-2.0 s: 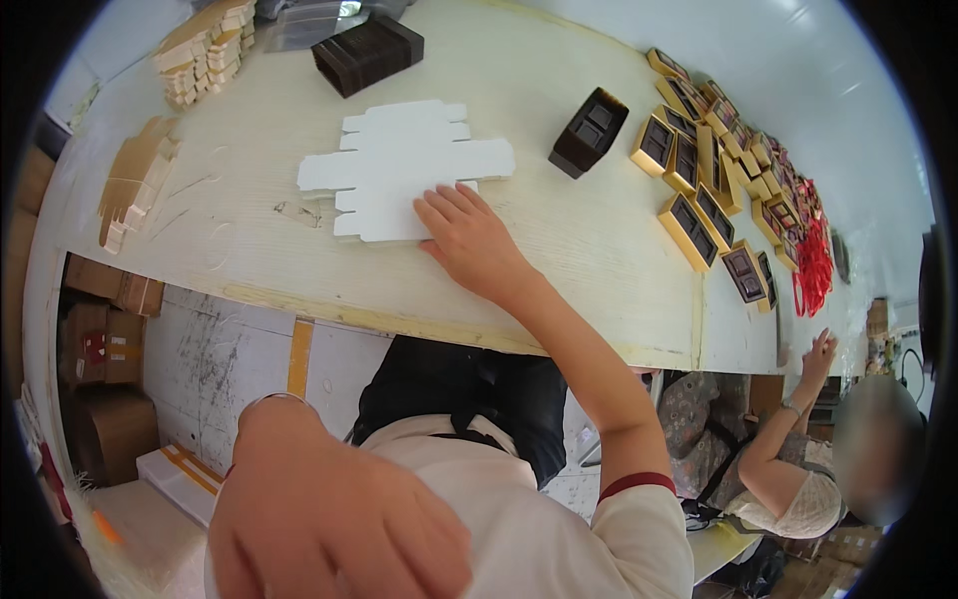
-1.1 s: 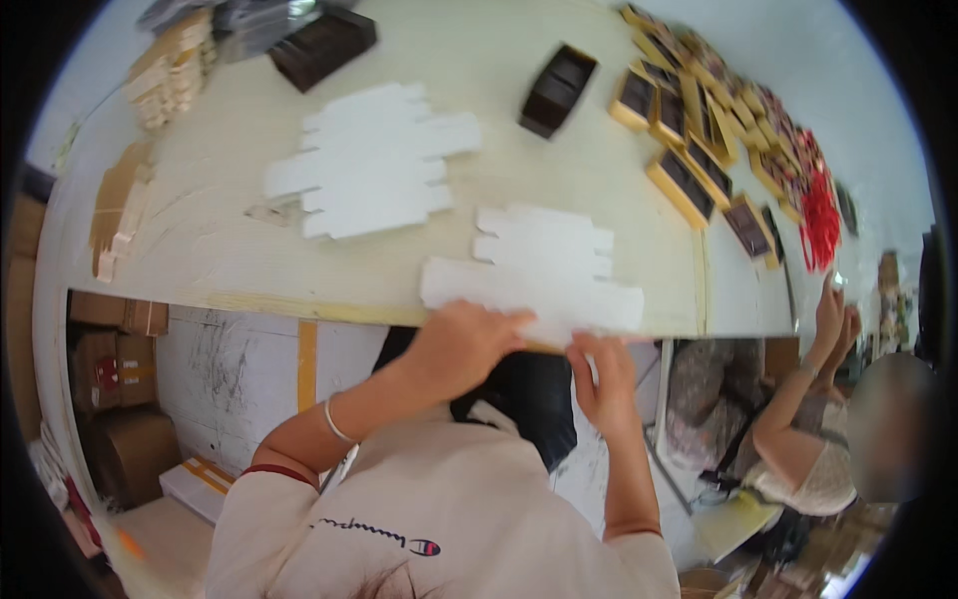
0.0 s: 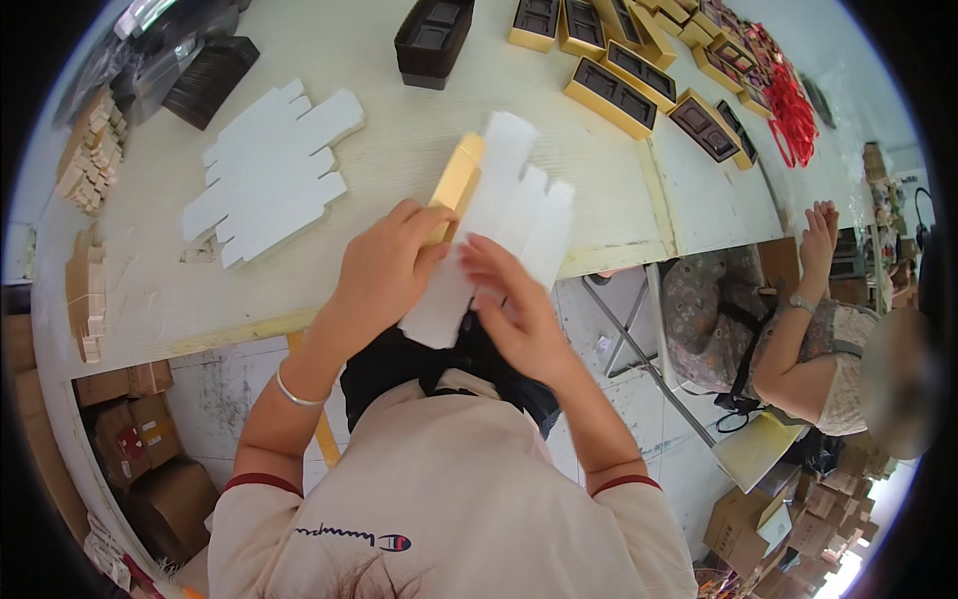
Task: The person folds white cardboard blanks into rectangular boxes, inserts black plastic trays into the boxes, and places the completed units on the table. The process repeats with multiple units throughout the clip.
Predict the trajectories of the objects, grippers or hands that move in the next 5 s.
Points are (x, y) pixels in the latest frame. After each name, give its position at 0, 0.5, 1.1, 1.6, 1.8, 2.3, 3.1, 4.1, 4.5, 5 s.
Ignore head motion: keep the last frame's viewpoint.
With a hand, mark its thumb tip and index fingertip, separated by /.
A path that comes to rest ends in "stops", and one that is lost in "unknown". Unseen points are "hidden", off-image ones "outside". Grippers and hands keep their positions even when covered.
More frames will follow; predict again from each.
white and gold cardboard box blank: (482, 232) (487, 244) (486, 246) (479, 222) (477, 234) (476, 215) (461, 198) (449, 207) (442, 225) (437, 202)
left hand: (434, 245)/(443, 217) (448, 221)/(463, 214) (459, 280)/(460, 249) (461, 268)/(452, 243) (433, 306)/(448, 261) (456, 281)/(455, 265) (458, 258)/(457, 221) (452, 289)/(456, 250) (427, 296)/(414, 275) (447, 266)/(447, 251)
right hand: (481, 300)/(476, 237) (484, 291)/(488, 268) (512, 291)/(505, 277) (490, 257)/(476, 235) (479, 292)/(475, 264) (469, 285)/(484, 273) (473, 261)/(479, 240) (475, 281)/(475, 266) (487, 281)/(475, 252) (467, 272)/(458, 255)

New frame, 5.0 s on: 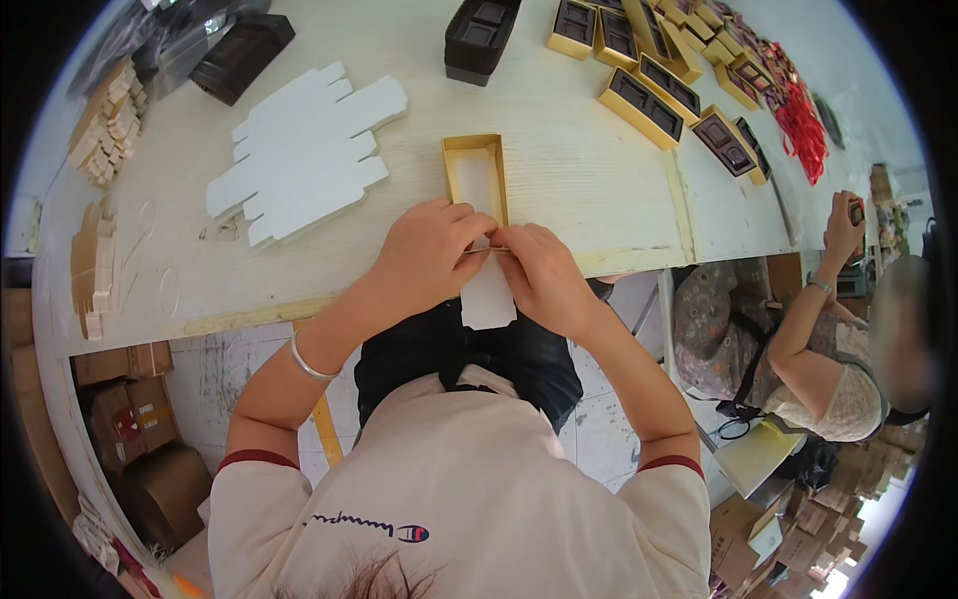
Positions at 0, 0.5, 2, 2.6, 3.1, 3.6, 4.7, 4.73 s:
white and gold cardboard box blank: (476, 195) (482, 204) (481, 197) (483, 207) (455, 232) (460, 222) (486, 264) (485, 264)
black plastic tray: (484, 24) (484, 24) (484, 24) (484, 24) (484, 24) outside (490, 230) (489, 232)
left hand: (481, 258)/(483, 243) (475, 264)/(474, 250) (458, 259)/(458, 243) (451, 264)/(440, 256) (434, 266)/(433, 205) (448, 263)/(433, 176) (459, 275)/(467, 186) (459, 276)/(467, 186)
right hand: (500, 265)/(493, 248) (499, 271)/(493, 241) (497, 266)/(477, 233) (480, 282)/(470, 262) (506, 194)/(507, 169) (487, 41)/(505, 33) (531, 253)/(551, 197) (527, 252)/(548, 197)

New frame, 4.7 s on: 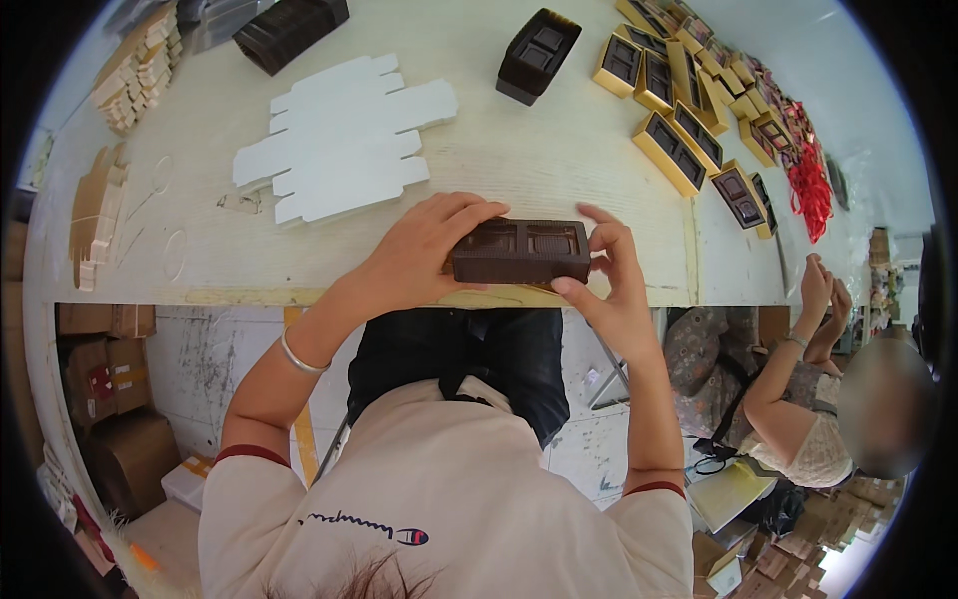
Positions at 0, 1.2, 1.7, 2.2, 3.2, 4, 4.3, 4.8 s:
white and gold cardboard box blank: (509, 280) (499, 245) (496, 232) (485, 228) (672, 133) (691, 119) stops
black plastic tray: (521, 250) (511, 232) (503, 225) (490, 222) (680, 122) (697, 112) stops
white and gold cardboard box blank: (344, 138) (344, 138) (344, 138) (344, 138) (344, 138) (332, 134) (425, 160) (521, 236)
left hand: (480, 287)/(505, 202) (507, 296)/(528, 203) (482, 284)/(535, 213) (491, 292)/(527, 202) (366, 221)/(361, 174) (328, 201)/(319, 200) (381, 240)/(388, 224) (483, 300)/(490, 284)
right hand: (552, 275)/(580, 226) (555, 289)/(536, 256) (545, 285)/(515, 255) (515, 300)/(505, 243) (686, 179)/(705, 118) (387, 187)/(390, 175) (503, 235)/(511, 207) (543, 299)/(547, 273)

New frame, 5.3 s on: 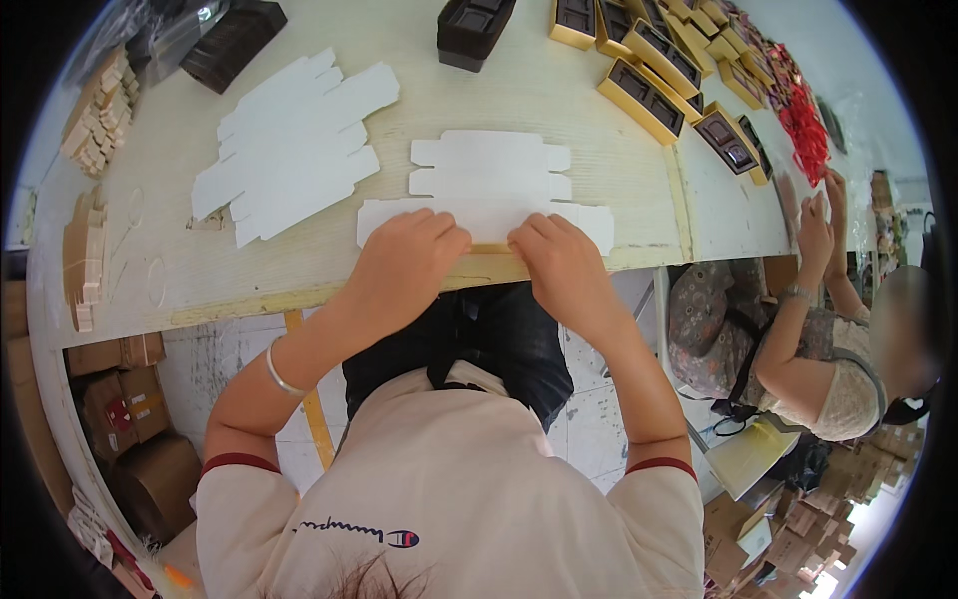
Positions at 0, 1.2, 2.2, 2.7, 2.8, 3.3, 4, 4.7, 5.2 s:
white and gold cardboard box blank: (486, 207) (500, 221) (504, 217) (496, 236) (500, 232) (501, 214) (505, 206) (502, 206) (493, 221)
left hand: (455, 256)/(453, 250) (479, 181)/(508, 168) (481, 260)/(477, 232) (440, 302)/(474, 253) (455, 297)/(476, 260) (490, 271)/(480, 265) (482, 266)/(496, 221) (486, 278)/(473, 265) (469, 293)/(448, 269)
right hand: (529, 257)/(517, 246) (534, 244)/(534, 220) (576, 229)/(569, 200) (506, 303)/(514, 270) (505, 283)/(516, 269) (515, 305)/(506, 260) (504, 270)/(513, 259) (495, 278)/(500, 265) (500, 287)/(501, 258)

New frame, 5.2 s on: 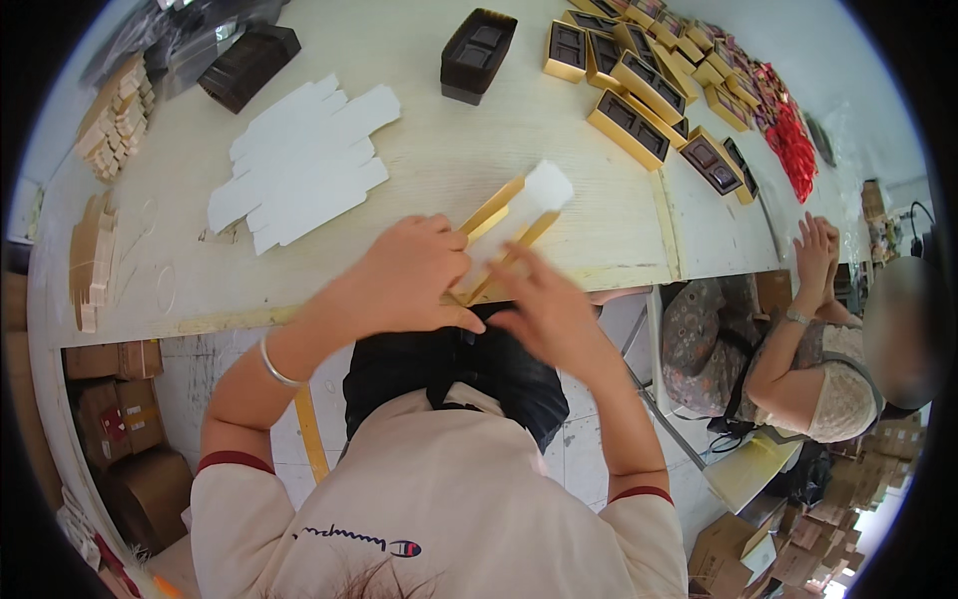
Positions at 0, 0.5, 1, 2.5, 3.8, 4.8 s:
white and gold cardboard box blank: (491, 243) (477, 230) (470, 219) (460, 238) (477, 239) (483, 263)
black plastic tray: (481, 45) (481, 45) (481, 45) (481, 45) (503, 50) (510, 245)
left hand: (468, 311)/(449, 288) (446, 306)/(454, 283) (472, 279)/(471, 262) (453, 320)/(460, 282) (462, 284)/(455, 212) (450, 286)/(459, 195)
right hand: (498, 306)/(498, 279) (533, 290)/(516, 259) (493, 272)/(499, 263) (505, 302)/(494, 298) (494, 80)/(494, 75) (584, 229)/(565, 240)

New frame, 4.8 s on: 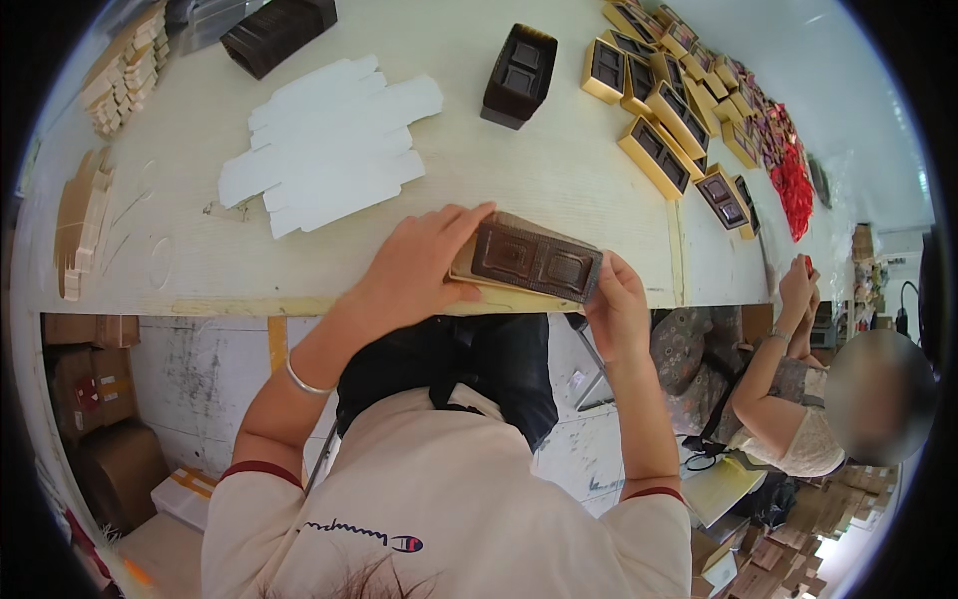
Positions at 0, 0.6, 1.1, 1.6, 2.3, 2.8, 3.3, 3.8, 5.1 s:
white and gold cardboard box blank: (509, 273) (493, 280) (482, 261) (470, 253) (479, 253) (633, 160) (653, 158) stops
black plastic tray: (536, 258) (509, 270) (495, 252) (479, 247) (488, 247) (642, 150) (658, 153) stops
white and gold cardboard box blank: (331, 144) (331, 144) (331, 144) (331, 144) (331, 144) (331, 144) (380, 165) (485, 252) (510, 265)
left hand: (470, 290)/(493, 202) (462, 287)/(491, 222) (499, 317)/(518, 219) (486, 306)/(513, 238) (455, 287)/(468, 215) (343, 228)/(336, 170) (330, 261)/(346, 240) (456, 322)/(465, 302) (482, 225)/(498, 209)
right hand: (605, 250)/(586, 259) (544, 333)/(544, 289) (525, 311)/(520, 266) (510, 320)/(504, 275) (488, 307)/(531, 237) (648, 199)/(665, 162) (525, 269)/(532, 219) (514, 320)/(516, 299) (521, 319)/(531, 300)

